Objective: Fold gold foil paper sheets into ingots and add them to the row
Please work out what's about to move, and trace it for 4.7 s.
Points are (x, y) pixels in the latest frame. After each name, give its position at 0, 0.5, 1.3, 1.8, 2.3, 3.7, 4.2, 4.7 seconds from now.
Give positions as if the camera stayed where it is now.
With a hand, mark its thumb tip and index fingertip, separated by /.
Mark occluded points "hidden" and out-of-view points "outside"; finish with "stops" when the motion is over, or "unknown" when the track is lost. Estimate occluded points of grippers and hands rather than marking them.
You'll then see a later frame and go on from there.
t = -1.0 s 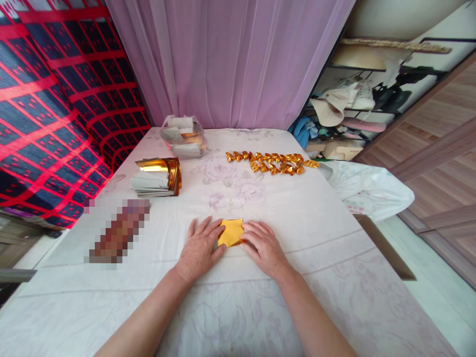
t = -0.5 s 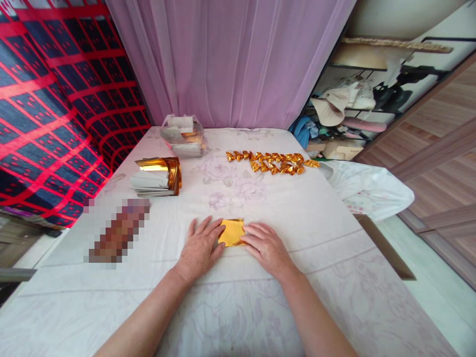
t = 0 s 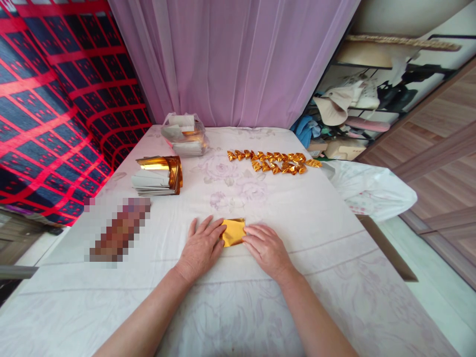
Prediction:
left hand: (220, 241)/(227, 228) (222, 240)/(226, 229) (223, 243)/(222, 242) stops

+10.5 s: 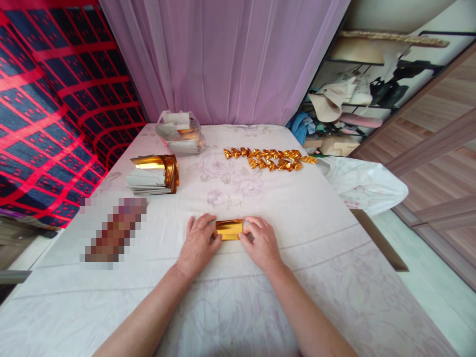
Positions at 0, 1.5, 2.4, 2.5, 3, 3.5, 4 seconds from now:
left hand: (218, 235)/(216, 240) (216, 238)/(229, 237) (218, 240)/(228, 236) (218, 241)/(229, 237) (217, 240)/(227, 236) (219, 238)/(219, 239) (219, 237)/(217, 241)

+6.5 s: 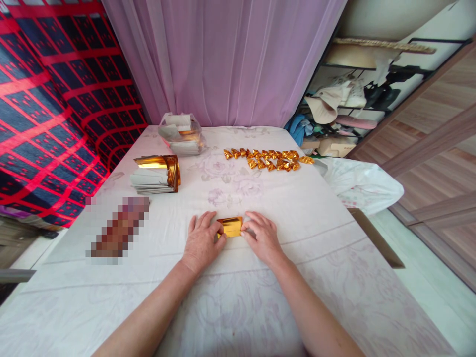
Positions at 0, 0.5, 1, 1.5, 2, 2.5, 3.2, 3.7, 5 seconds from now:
right hand: (245, 231)/(242, 231) (244, 231)/(242, 231) (245, 231)/(242, 231) (231, 248)/(226, 233) (243, 244)/(238, 231) (241, 248)/(235, 237) (245, 246)/(240, 236) (246, 246)/(240, 236) (245, 233)/(240, 231)

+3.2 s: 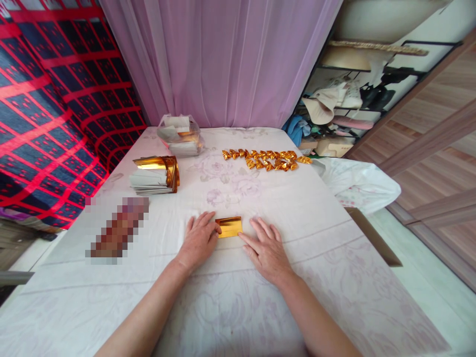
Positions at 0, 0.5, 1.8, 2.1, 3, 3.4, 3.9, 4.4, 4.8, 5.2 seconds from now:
right hand: (244, 245)/(239, 236) (245, 245)/(239, 235) (244, 232)/(239, 231) stops

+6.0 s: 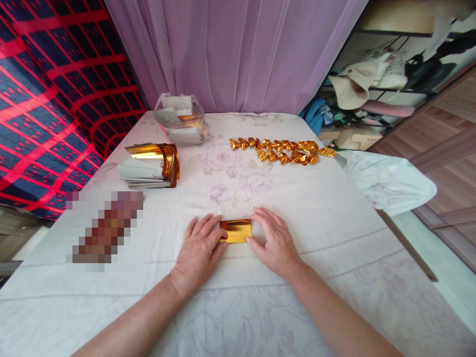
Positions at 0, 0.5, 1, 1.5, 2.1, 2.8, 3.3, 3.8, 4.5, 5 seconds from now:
left hand: (223, 242)/(226, 239) (222, 242)/(225, 238) (221, 242)/(226, 239) (222, 241)/(226, 236) (216, 240)/(224, 231) (220, 235)/(220, 218) (236, 254)/(238, 236) stops
right hand: (252, 235)/(248, 219) (252, 235)/(248, 219) (251, 230)/(250, 230) (247, 235)/(248, 233) (262, 241)/(251, 238) (254, 227)/(250, 216) (253, 224)/(249, 212) (253, 225)/(251, 210) (252, 223)/(255, 228) (246, 231)/(239, 233)

